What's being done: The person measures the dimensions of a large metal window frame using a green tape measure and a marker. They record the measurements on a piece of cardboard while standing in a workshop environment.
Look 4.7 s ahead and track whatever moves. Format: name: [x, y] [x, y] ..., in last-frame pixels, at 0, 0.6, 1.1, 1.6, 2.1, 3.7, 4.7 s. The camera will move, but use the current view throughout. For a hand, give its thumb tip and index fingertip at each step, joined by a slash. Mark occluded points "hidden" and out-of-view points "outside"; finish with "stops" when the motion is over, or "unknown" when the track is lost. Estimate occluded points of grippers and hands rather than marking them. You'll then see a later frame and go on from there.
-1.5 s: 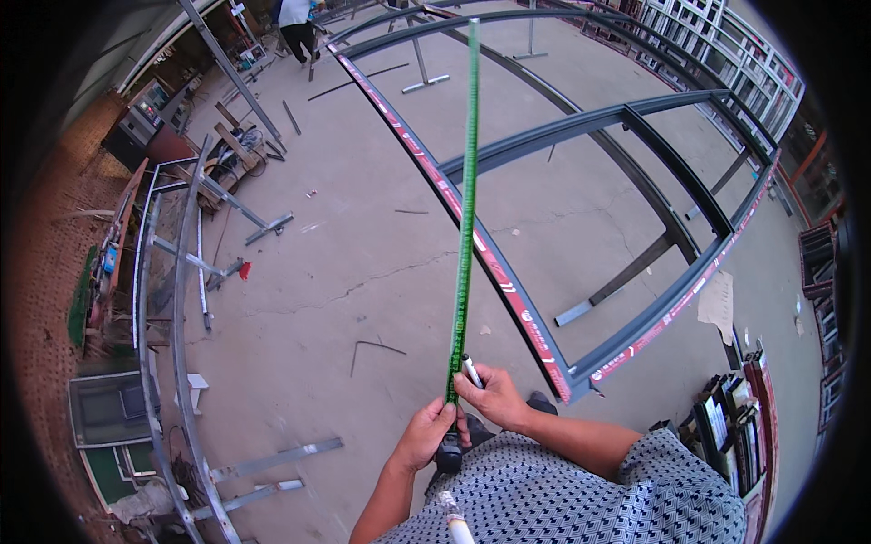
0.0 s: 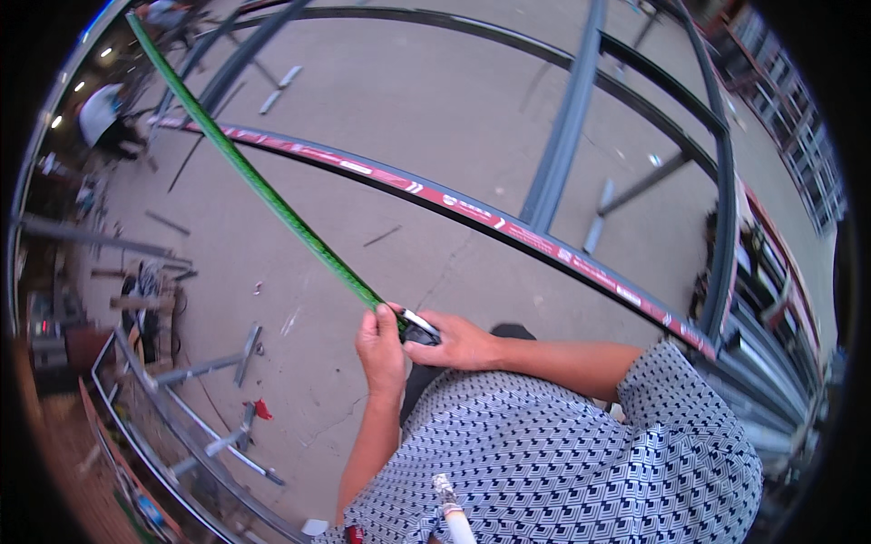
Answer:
green tape measure with black case: [412, 330] [434, 247] [534, 248] [609, 328] [673, 386] [716, 371] [716, 373]
white marker pen: [419, 322] [443, 236] [546, 244] [608, 336] [664, 397] [700, 401] [705, 392]
left hand: [386, 306]/[402, 312] [415, 206]/[426, 222] [531, 196]/[529, 213] [627, 217]/[623, 233] [684, 258]/[679, 271] [708, 258]/[707, 269] [709, 247]/[711, 255]
right hand: [411, 350]/[416, 338] [422, 253]/[432, 254] [527, 239]/[533, 250] [594, 325]/[596, 336] [652, 391]/[658, 396] [690, 400]/[701, 399] [696, 387]/[705, 390]

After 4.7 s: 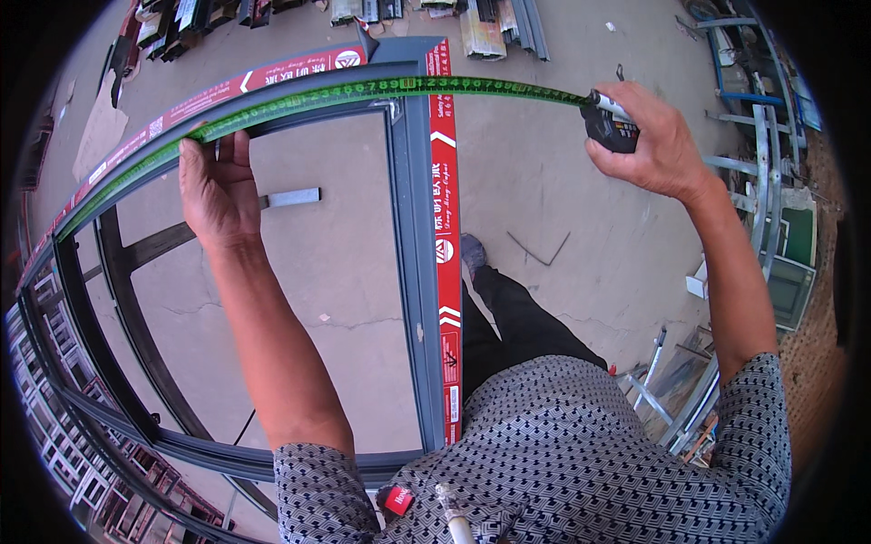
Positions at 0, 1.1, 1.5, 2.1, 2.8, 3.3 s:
white marker pen: [612, 106] [616, 109] [616, 110] [615, 110] [615, 109] [631, 105]

